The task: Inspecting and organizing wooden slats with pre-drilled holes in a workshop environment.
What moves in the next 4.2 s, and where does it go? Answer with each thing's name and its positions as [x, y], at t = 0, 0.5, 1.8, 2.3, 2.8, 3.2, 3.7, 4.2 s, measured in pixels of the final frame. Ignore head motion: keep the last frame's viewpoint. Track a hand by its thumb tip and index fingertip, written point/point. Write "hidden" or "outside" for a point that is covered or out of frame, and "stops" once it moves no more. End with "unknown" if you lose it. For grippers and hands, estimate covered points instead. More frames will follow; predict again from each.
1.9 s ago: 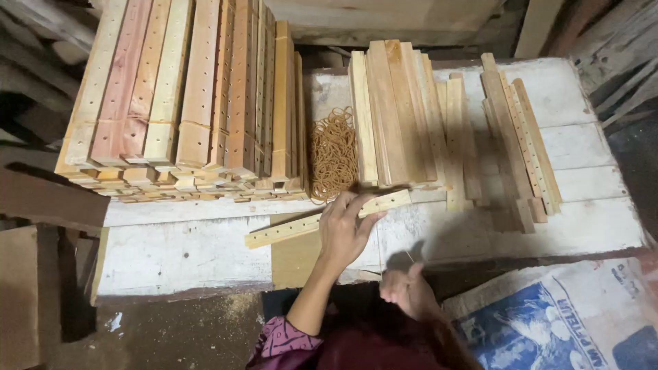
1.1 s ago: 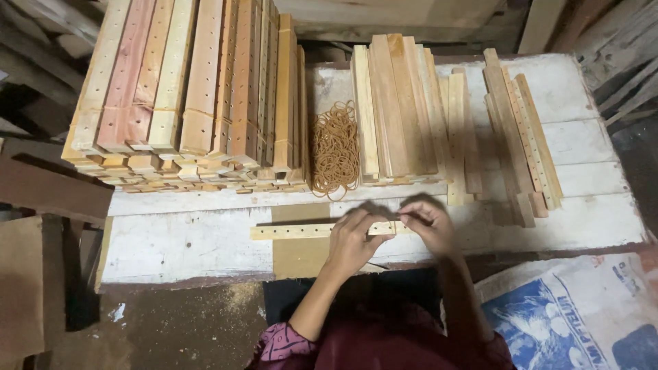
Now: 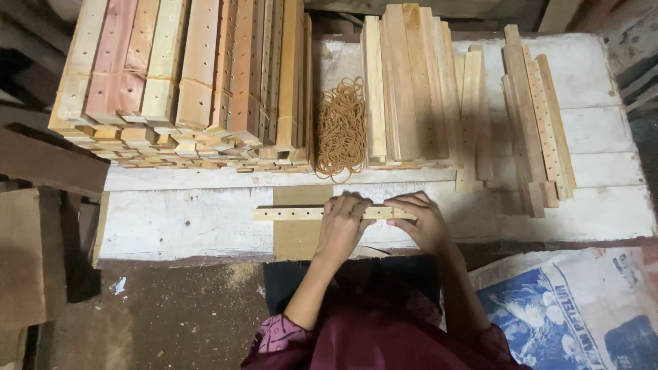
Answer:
bundle of drilled wooden slats: [335, 213] [333, 214] [387, 215] [328, 213] stops
tan rubber band: [393, 213] [393, 213] hidden [269, 217] stops
left hand: [375, 222]/[371, 203] [377, 223]/[371, 201] [381, 261]/[372, 240] [320, 219]/[323, 209] [366, 224]/[365, 201] [374, 220]/[367, 204] stops
right hand: [387, 223]/[384, 202] [383, 226]/[380, 203] [380, 262]/[373, 240] [423, 205]/[418, 194] [404, 212]/[404, 197] [401, 212]/[401, 200] [390, 208]/[387, 189] [343, 160]/[339, 155]

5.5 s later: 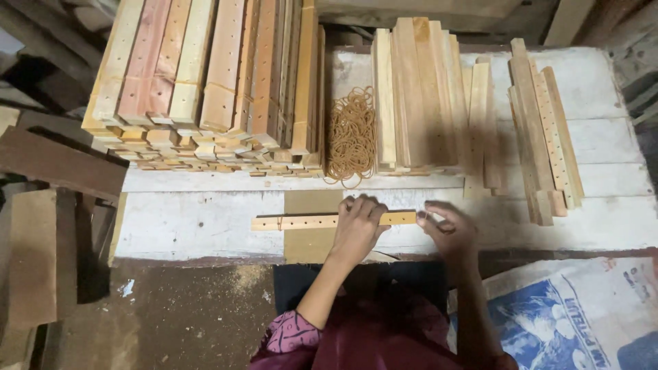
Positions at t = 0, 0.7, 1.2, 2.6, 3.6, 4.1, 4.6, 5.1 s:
bundle of drilled wooden slats: [335, 221] [339, 206] [339, 202] [344, 237] [342, 220] [349, 224] [356, 246] [306, 84]
tan rubber band: [424, 215] [408, 243] [407, 235] [402, 248] [398, 219] [397, 221] hidden hidden
left hand: [388, 227]/[385, 209] [396, 203]/[391, 182] [395, 197]/[390, 171] [398, 259]/[399, 236] [318, 231]/[315, 200] [297, 239]/[297, 214] [297, 254]/[301, 238] [289, 89]/[283, 66]
right hand: [413, 219]/[424, 204] [412, 273]/[405, 285] [412, 271]/[399, 280] [411, 233]/[411, 222] [394, 230]/[391, 207] [392, 231]/[388, 215] [407, 260]/[398, 252] [346, 160]/[329, 110]

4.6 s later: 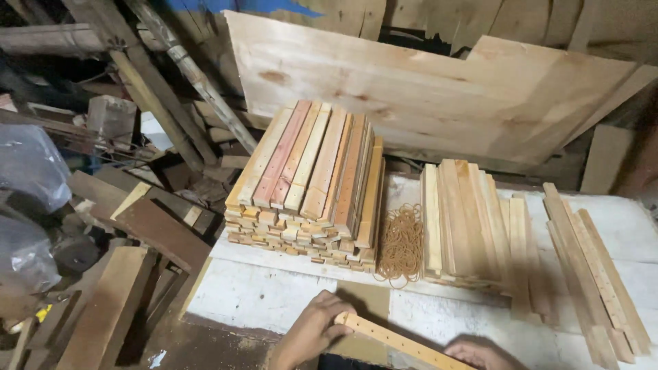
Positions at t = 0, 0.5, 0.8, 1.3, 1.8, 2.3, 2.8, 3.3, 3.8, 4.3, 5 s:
bundle of drilled wooden slats: [403, 344] [378, 194] [344, 151] [341, 152] [328, 163] stops
pair of plain wooden slats: [576, 255] [576, 255] [576, 255] [576, 255] [576, 255] [576, 255] [585, 256] [592, 255] [599, 253] [592, 257] [538, 253]
left hand: [351, 334]/[357, 319] [376, 198]/[372, 184] [352, 163]/[352, 159] [354, 163]/[352, 162] [414, 198]/[402, 187] [561, 335]/[558, 329] [606, 329]/[596, 316] [602, 334]/[586, 324] [619, 341]/[601, 324] [557, 326]/[539, 304] [540, 316]/[527, 301]
right hand: [455, 369]/[446, 360] [407, 252]/[396, 214] [334, 197]/[349, 172] [332, 212]/[340, 185] [378, 270]/[388, 236] [565, 351]/[566, 339] [587, 317]/[608, 309] [620, 343]/[633, 335] [616, 344]/[632, 331] [593, 331]/[621, 316] [556, 321]/[553, 307]

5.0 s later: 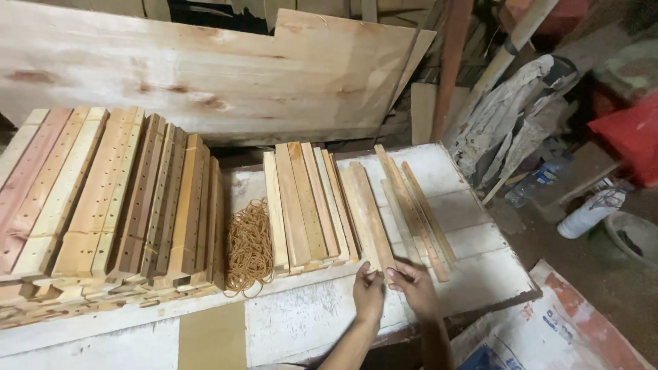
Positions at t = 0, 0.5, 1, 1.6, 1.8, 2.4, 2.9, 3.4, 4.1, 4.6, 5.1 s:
pair of plain wooden slats: [370, 218] [361, 218] [373, 292] [245, 343] [244, 336] stops
left hand: [379, 276]/[370, 264] [380, 276]/[374, 265] [333, 345]/[331, 320] outside outside [157, 368]/[150, 365] stops
right hand: [391, 275]/[388, 262] [390, 271]/[385, 269] [395, 278]/[393, 262] [323, 322]/[326, 304] [320, 317]/[324, 297] [321, 311]/[326, 296] [322, 313]/[326, 298] [321, 314]/[325, 299] stops

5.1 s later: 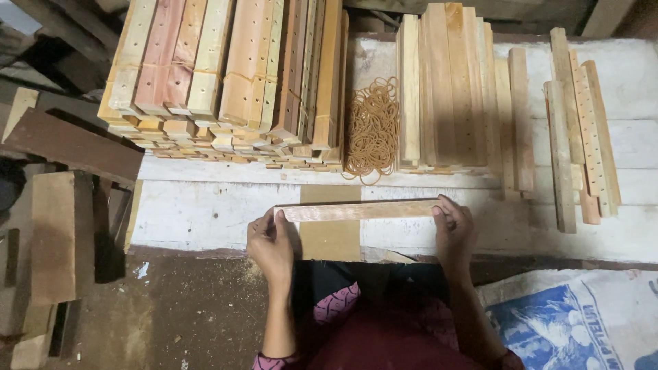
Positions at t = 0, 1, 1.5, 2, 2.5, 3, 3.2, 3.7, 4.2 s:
tan rubber band: hidden hidden [364, 176] [441, 215] [446, 211] [409, 221] [417, 244] [420, 215] [427, 225]
left hand: [280, 215]/[274, 212] [260, 230]/[247, 216] [339, 213]/[322, 192] [433, 236]/[431, 211] [408, 219]/[400, 198] [413, 216]/[404, 193] [413, 204]/[396, 183] [417, 229]/[406, 206] [413, 234]/[404, 214]
right hand: [432, 210]/[439, 198] [360, 162]/[361, 169] [374, 176]/[370, 175] [450, 230]/[457, 228] [432, 229]/[449, 199] [397, 241]/[400, 218] [452, 276]/[420, 314] [460, 214]/[450, 224] [431, 240]/[426, 212]

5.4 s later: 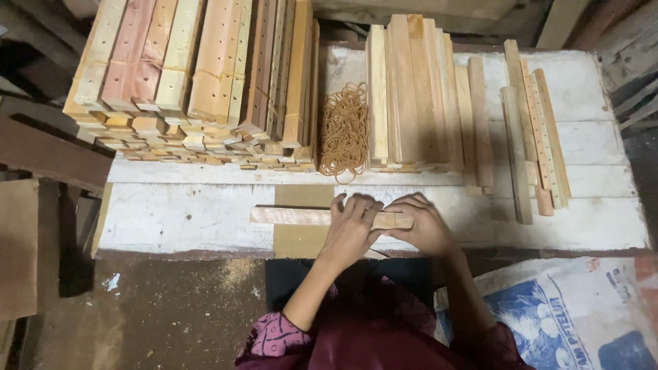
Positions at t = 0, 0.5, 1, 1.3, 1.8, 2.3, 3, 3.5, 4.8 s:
pair of plain wooden slats: [333, 217] [335, 221] [380, 205] [366, 221] [325, 213] [319, 212] [316, 217] [323, 211] [331, 213]
tan rubber band: [396, 220] [359, 226] [316, 234] [288, 239] [260, 218] [258, 217] [255, 221] [260, 215] [262, 218]
tan rubber band: hidden hidden hidden hidden hidden [339, 157] [342, 169] [407, 207] [391, 207]
left hand: [383, 233]/[381, 206] [340, 245]/[337, 243] [390, 244]/[369, 215] [355, 231]/[362, 216] [319, 220]/[327, 205] [320, 224]/[326, 202] [354, 207]/[328, 172] [393, 228]/[385, 188] [386, 221]/[383, 197]
right hand: [387, 234]/[386, 211] [356, 237]/[350, 215] [377, 245]/[376, 227] [454, 213]/[438, 194] [400, 204]/[401, 198] [346, 161]/[337, 154] [350, 170]/[352, 159] [414, 209]/[419, 210] [405, 200]/[403, 183]

